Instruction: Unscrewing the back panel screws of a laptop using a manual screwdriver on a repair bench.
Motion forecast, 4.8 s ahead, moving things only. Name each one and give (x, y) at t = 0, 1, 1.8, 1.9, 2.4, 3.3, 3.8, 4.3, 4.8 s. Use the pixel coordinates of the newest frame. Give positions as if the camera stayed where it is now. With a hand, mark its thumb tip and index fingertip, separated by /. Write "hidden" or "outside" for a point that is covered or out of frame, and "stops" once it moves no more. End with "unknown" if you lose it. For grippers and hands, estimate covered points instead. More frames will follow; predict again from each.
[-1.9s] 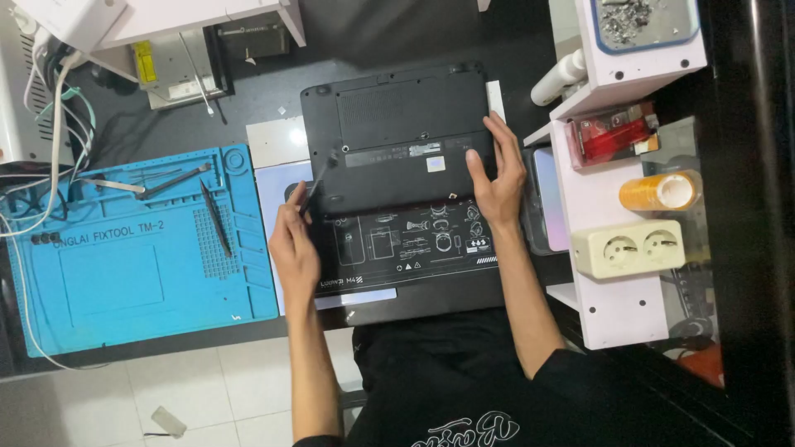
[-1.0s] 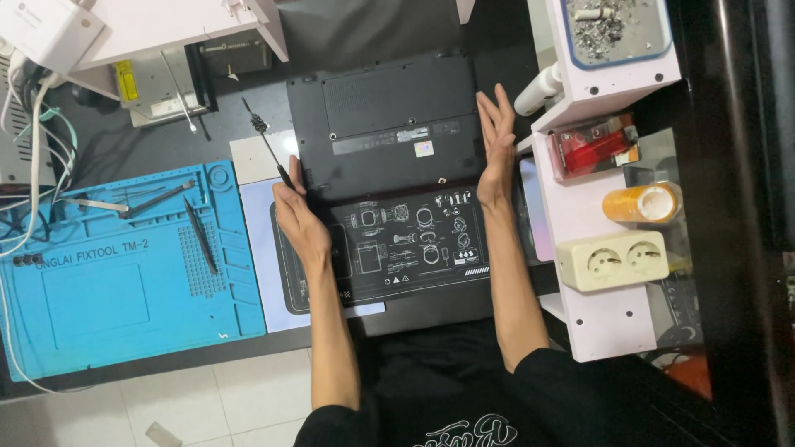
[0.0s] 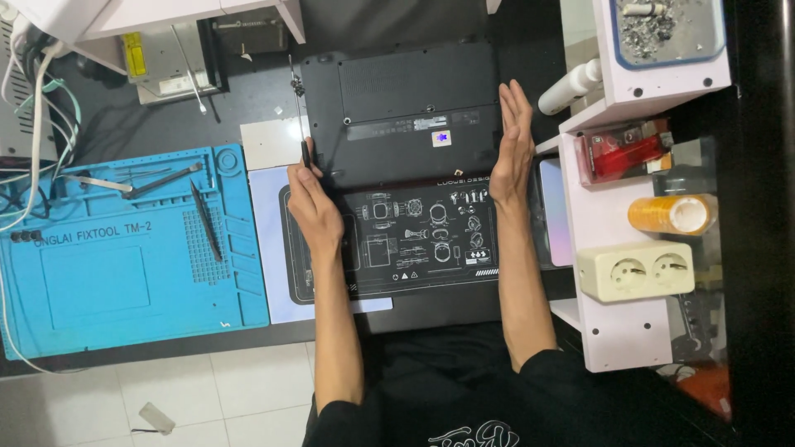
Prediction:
black-handled screwdriver with screws clinging to its shaft: (303, 134) (314, 163) (348, 155) (349, 154) (363, 163) hidden hidden hidden hidden
left hand: (301, 169)/(307, 142) (288, 146)/(288, 149) (346, 143)/(342, 142) (348, 141)/(344, 141) (350, 161)/(352, 145) (360, 166)/(358, 156) (357, 167)/(364, 143) (349, 166)/(345, 156) (352, 170)/(357, 148)
right hand: (514, 132)/(513, 85) (389, 192)/(384, 161) (388, 191)/(383, 159) stops

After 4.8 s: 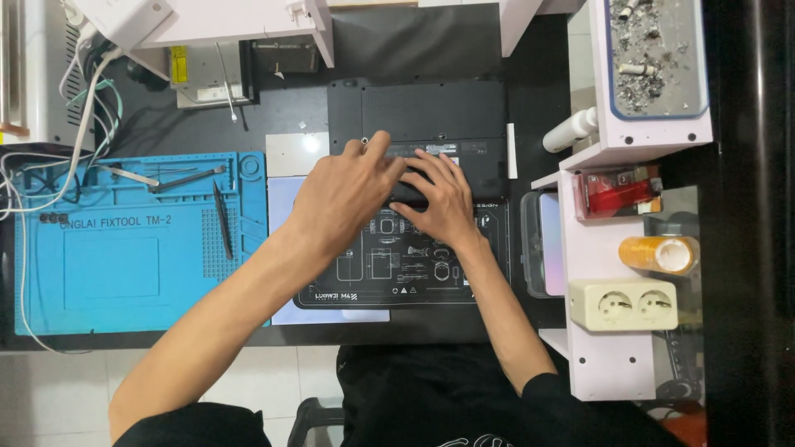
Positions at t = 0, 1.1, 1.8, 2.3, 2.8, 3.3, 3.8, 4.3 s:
black-handled screwdriver with screws clinging to its shaft: hidden hidden hidden hidden (362, 176) (376, 160) (385, 137) (389, 119)
left hand: (370, 188)/(376, 169) (372, 186)/(366, 177) (381, 185)/(390, 168) (361, 196)/(365, 182) (334, 171)/(324, 170) (346, 156)/(338, 157) (352, 132)/(338, 135) (358, 110)/(345, 113)
right hand: (394, 208)/(400, 178) (394, 207)/(398, 178) (394, 206)/(398, 177) (393, 209)/(396, 179) (427, 189)/(424, 177) (449, 162)/(443, 149) (468, 148)/(469, 129) (469, 133)/(476, 119)

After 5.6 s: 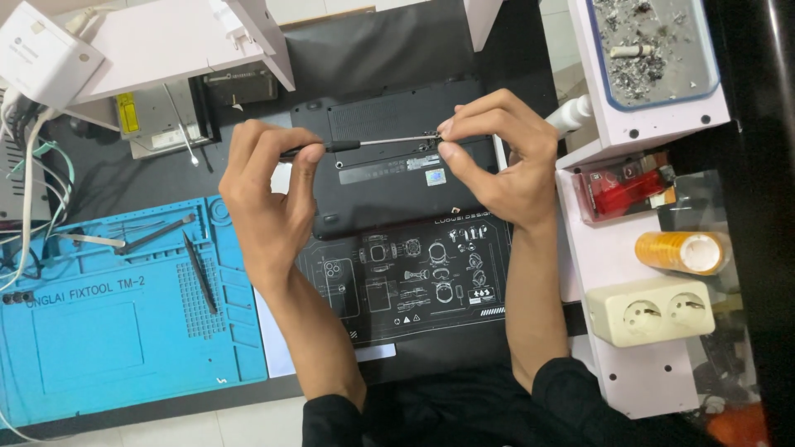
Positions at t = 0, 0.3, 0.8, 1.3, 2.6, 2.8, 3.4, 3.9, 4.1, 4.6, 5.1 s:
black-handled screwdriver with screws clinging to its shaft: (359, 144) (360, 143) (363, 142) (347, 139) (319, 195) (334, 215) hidden hidden hidden hidden hidden
left hand: (323, 142)/(306, 142) (323, 141)/(309, 140) (325, 141)/(311, 138) (301, 137)/(290, 138) (302, 198)/(299, 195) (311, 219)/(314, 208) (331, 223)/(333, 211) (348, 233)/(346, 223) (357, 231)/(355, 218) (369, 234)/(366, 224) (347, 231)/(345, 203)
right hand: (442, 142)/(451, 134) (448, 137)/(455, 130) (454, 133)/(460, 128) (460, 116)/(472, 116) (385, 206)/(365, 120) (388, 231)/(349, 152) (384, 234)/(354, 158) (384, 232)/(356, 160) (393, 223)/(355, 161) (388, 220)/(355, 161) (385, 232)/(355, 161)

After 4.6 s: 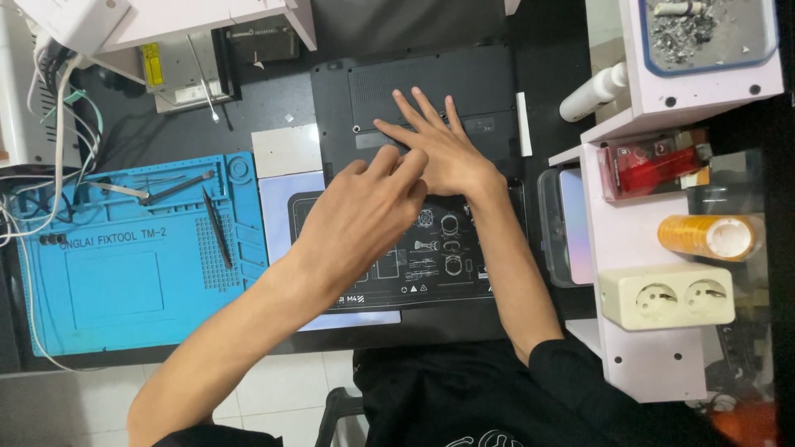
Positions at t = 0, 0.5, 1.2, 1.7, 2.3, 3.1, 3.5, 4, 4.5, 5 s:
left hand: (391, 201)/(388, 191) (368, 197)/(368, 167) (389, 200)/(386, 192) (376, 186)/(371, 150) (377, 187)/(368, 168) (358, 172)/(330, 166) (362, 177)/(337, 168) (367, 169)/(339, 165) (360, 180)/(372, 152) (383, 172)/(361, 172)
right hand: (410, 192)/(380, 127) (406, 203)/(379, 127) (407, 195)/(380, 127) (407, 203)/(381, 126) (404, 203)/(381, 127) (408, 188)/(394, 151) (417, 195)/(392, 150) (416, 193)/(389, 147) stops

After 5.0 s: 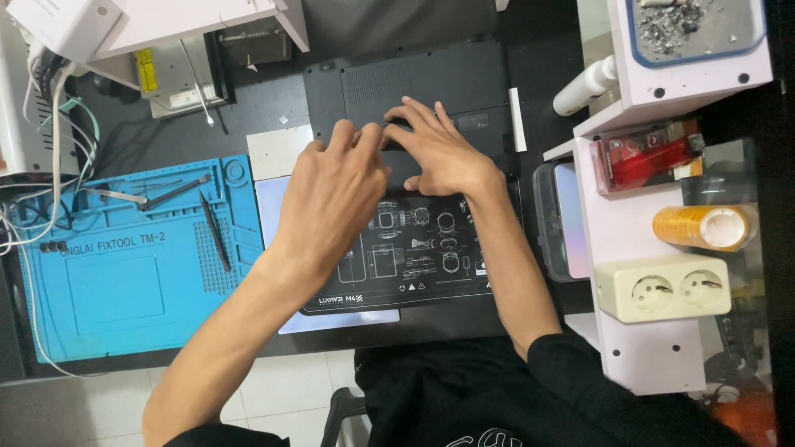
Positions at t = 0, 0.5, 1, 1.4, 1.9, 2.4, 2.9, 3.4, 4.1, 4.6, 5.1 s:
black-handled screwdriver with screws clinging to its shaft: hidden hidden hidden hidden hidden (345, 147) (332, 149) (343, 146) (343, 145) (364, 131) (372, 104)
left hand: (376, 171)/(354, 172) (375, 186)/(357, 196) (362, 191)/(363, 175) (360, 182)/(351, 182) (352, 182)/(345, 183) (339, 151)/(311, 152) (313, 155)/(296, 155) (326, 152)/(311, 151) (323, 154)/(311, 153) (332, 130)/(324, 135) (339, 90)/(330, 107)
right hand: (412, 192)/(387, 143) (411, 193)/(387, 137) (412, 192)/(385, 132) (412, 193)/(388, 144) (414, 192)/(385, 143) (409, 162)/(400, 126) (418, 130)/(411, 126) (409, 126)/(394, 109) (415, 122)/(399, 98) (450, 118)/(449, 96) (459, 103)/(465, 78)

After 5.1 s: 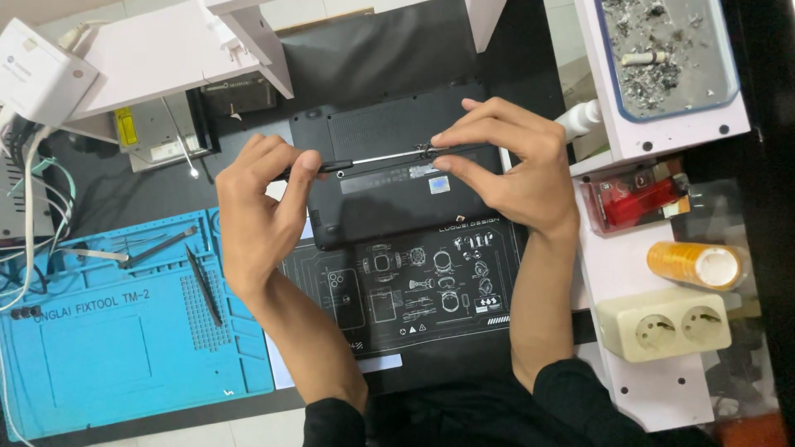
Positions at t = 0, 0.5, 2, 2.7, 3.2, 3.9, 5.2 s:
black-handled screwdriver with screws clinging to its shaft: (353, 163) (363, 157) (356, 153) (349, 145) (338, 171) (320, 171) (341, 234)
left hand: (319, 153)/(311, 168) (333, 152)/(319, 160) (309, 151)/(302, 158) (310, 146)/(300, 153) (293, 175)/(281, 183) (289, 178)/(276, 171) (333, 238)/(323, 236)
right hand: (437, 159)/(441, 138) (437, 149)/(441, 138) (474, 121)/(486, 118) (463, 118)/(470, 111) (449, 136)/(457, 128) (427, 155)/(423, 128) (385, 236)/(346, 172)

